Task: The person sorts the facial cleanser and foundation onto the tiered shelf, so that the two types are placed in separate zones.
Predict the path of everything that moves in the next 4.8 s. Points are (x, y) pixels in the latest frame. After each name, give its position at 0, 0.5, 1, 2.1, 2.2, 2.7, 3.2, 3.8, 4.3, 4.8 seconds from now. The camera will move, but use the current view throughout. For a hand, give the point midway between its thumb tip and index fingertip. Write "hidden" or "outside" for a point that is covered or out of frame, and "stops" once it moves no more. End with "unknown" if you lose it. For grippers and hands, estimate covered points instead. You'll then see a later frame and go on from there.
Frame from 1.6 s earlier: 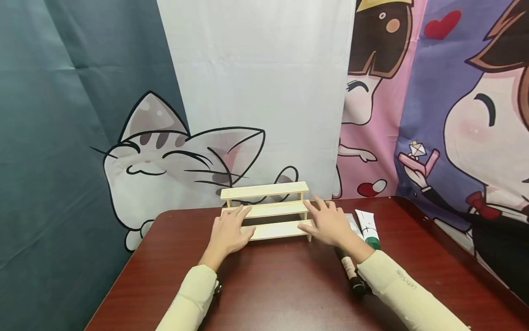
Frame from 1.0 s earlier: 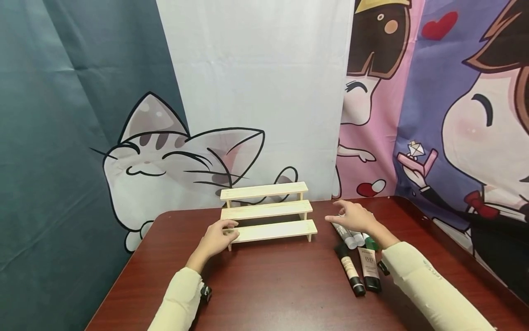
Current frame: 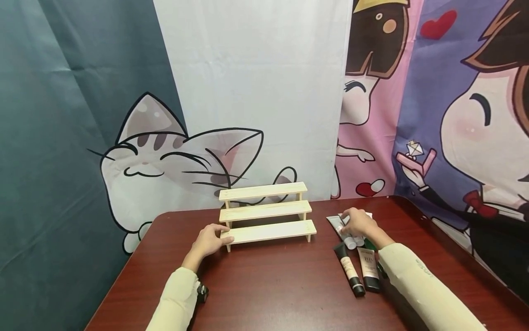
small translucent gray tube: (341, 232) (339, 232) (337, 231) (335, 225) (335, 224) (331, 214) (317, 208) (292, 195) (279, 186) (268, 182)
right hand: (342, 227) (338, 231) (336, 231) (333, 221) (332, 219) (329, 209) (315, 202) (292, 188) (279, 182) (269, 177)

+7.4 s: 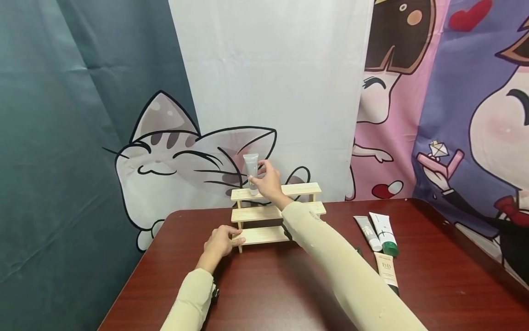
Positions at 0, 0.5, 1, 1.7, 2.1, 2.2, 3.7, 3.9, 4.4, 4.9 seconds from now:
right hand: (252, 171) (251, 174) (256, 177) (263, 182) (268, 187) (271, 189) (298, 201) (304, 201) (321, 204) (340, 210)

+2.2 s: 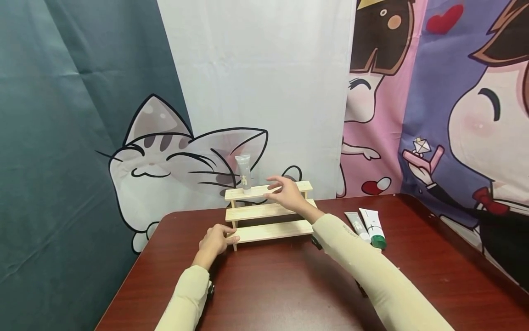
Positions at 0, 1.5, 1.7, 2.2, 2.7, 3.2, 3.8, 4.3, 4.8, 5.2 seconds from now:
right hand: (263, 188) (290, 198) (295, 199) (312, 201) (331, 206) (347, 210) (356, 218) (355, 219) stops

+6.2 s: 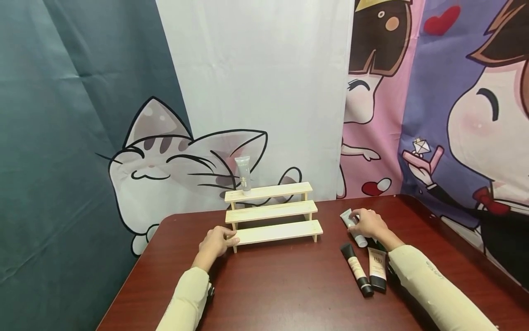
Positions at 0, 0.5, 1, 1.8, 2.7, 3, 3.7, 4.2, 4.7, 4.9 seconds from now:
small translucent gray tube: (354, 228) (350, 225) (342, 218) (330, 210) (306, 196) (301, 193) (293, 186) (289, 180) (281, 176) (276, 175)
right hand: (350, 226) (346, 222) (339, 214) (329, 205) (305, 190) (301, 188) (294, 182) (289, 175) (282, 172) (277, 171)

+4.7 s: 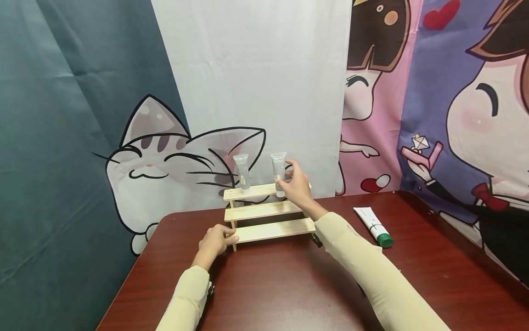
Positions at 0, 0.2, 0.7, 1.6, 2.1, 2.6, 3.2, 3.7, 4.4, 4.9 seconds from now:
small translucent gray tube: (279, 174) (274, 173) (271, 170) (266, 170) stops
right hand: (280, 170) (275, 169) (272, 165) (267, 168) (268, 175) (274, 173) (290, 178) (302, 184) (327, 193) (347, 202)

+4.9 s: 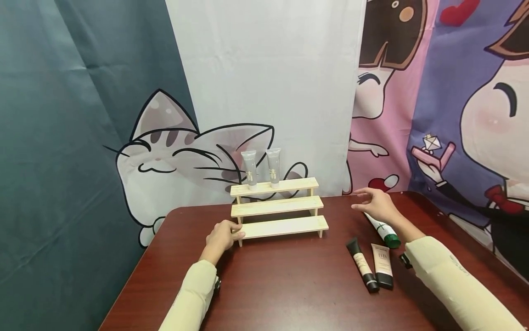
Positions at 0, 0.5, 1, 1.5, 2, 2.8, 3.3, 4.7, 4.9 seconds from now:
white tube with green cap: (383, 230) (383, 230) (381, 226) (378, 224) (374, 225) (367, 219) (360, 209) (325, 189) (321, 185)
right hand: (355, 201) (371, 208) (380, 217) (378, 220) (374, 220) (364, 212) (355, 203) (321, 180) (317, 177)

